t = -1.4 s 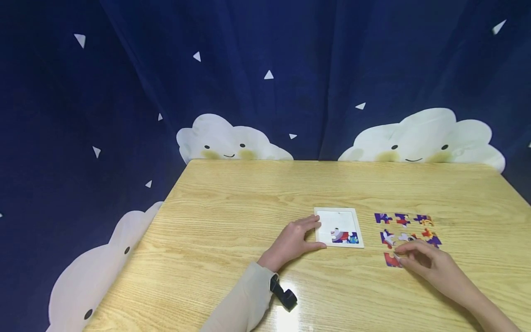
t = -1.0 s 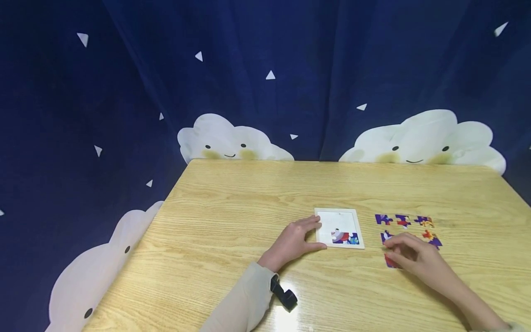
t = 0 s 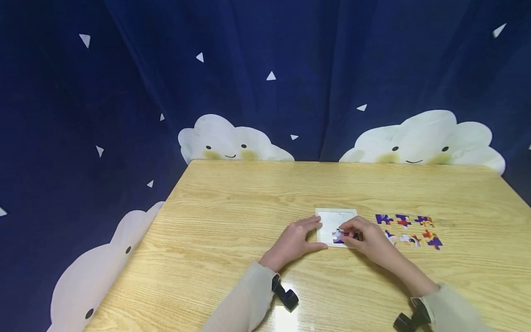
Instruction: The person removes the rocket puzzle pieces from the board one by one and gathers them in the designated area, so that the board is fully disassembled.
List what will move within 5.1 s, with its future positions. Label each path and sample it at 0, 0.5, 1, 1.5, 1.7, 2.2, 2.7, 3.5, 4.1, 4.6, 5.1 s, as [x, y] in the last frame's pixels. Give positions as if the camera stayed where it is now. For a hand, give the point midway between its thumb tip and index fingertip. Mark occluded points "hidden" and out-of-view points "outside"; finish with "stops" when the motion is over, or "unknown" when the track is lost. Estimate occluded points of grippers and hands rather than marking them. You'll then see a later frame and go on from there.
white and purple puzzle piece: [339, 237] [339, 237] [339, 236] [339, 236] [339, 236] [340, 236] [348, 236] [376, 244] [394, 246] [411, 256] [421, 259]
right hand: [343, 235] [340, 233] [340, 234] [341, 234] [343, 233] [344, 231] [353, 231] [377, 238] [397, 245] [414, 249] [424, 251]

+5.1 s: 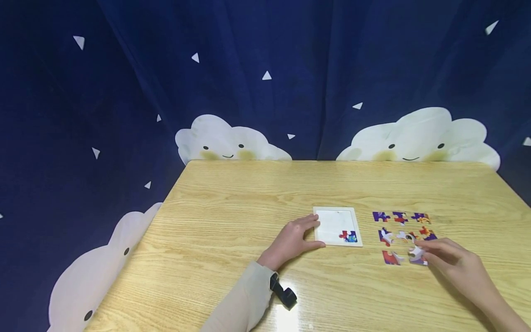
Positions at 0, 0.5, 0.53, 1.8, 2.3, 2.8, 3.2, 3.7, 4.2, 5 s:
right hand: [420, 248] [421, 249] [421, 249] [418, 249] [413, 248] [385, 242] [365, 239] [352, 235] stops

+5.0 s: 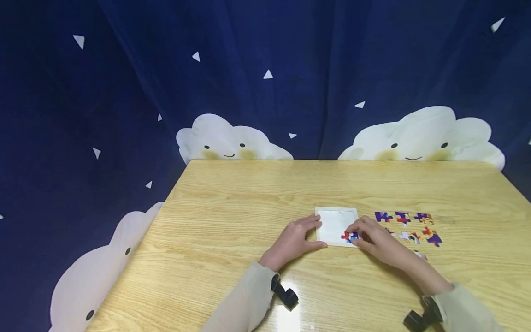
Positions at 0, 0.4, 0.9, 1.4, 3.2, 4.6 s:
red and blue puzzle piece: [351, 237] [350, 236] [351, 237] [353, 236] [390, 242] [428, 253]
right hand: [351, 236] [351, 236] [353, 236] [356, 233] [396, 239] [435, 248]

